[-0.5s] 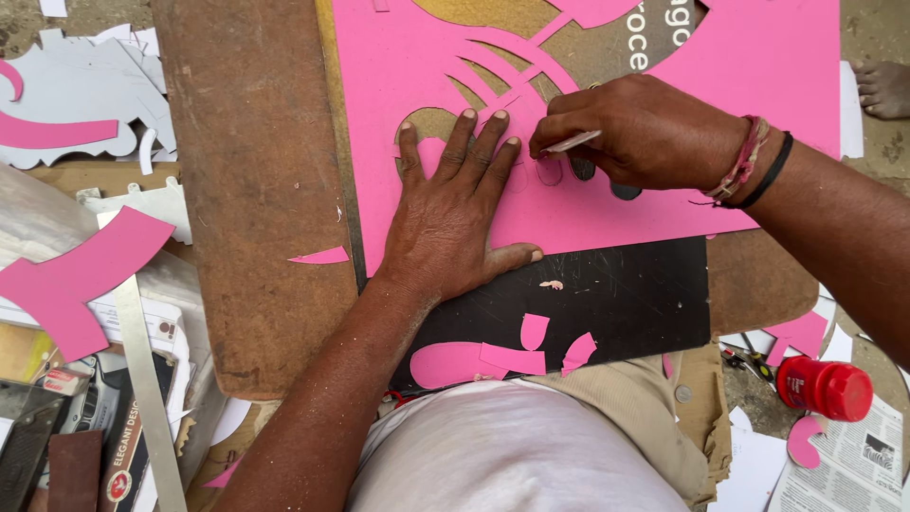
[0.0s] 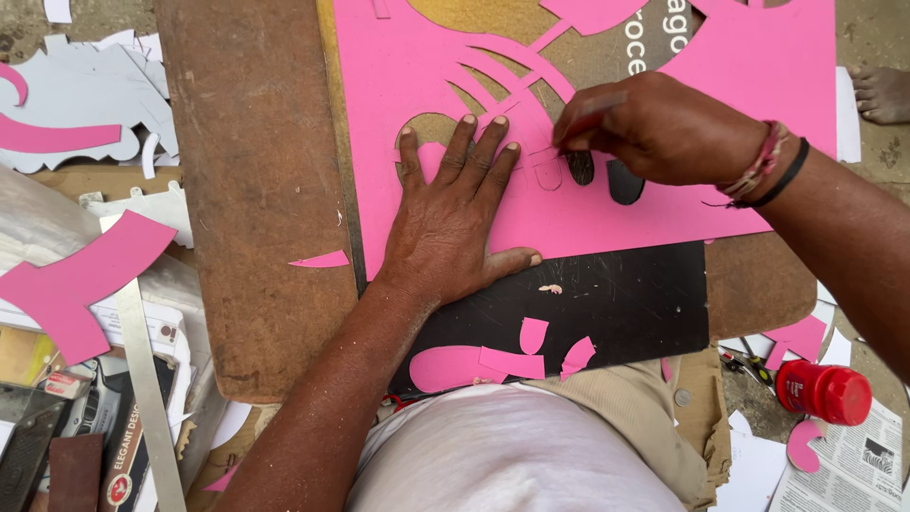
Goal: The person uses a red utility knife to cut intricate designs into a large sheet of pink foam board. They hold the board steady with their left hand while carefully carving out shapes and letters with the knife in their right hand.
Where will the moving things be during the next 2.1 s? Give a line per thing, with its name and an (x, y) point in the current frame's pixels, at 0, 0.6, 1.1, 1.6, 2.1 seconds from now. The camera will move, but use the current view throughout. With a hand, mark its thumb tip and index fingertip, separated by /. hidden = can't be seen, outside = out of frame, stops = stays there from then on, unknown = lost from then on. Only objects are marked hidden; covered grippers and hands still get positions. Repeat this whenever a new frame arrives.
red utility knife: (591, 119) (637, 107) (626, 120) (640, 130) (643, 138)
right hand: (580, 143)/(573, 146) (596, 127)/(582, 130) (593, 129)/(583, 123) (601, 148)/(591, 149) (599, 156)/(588, 152)

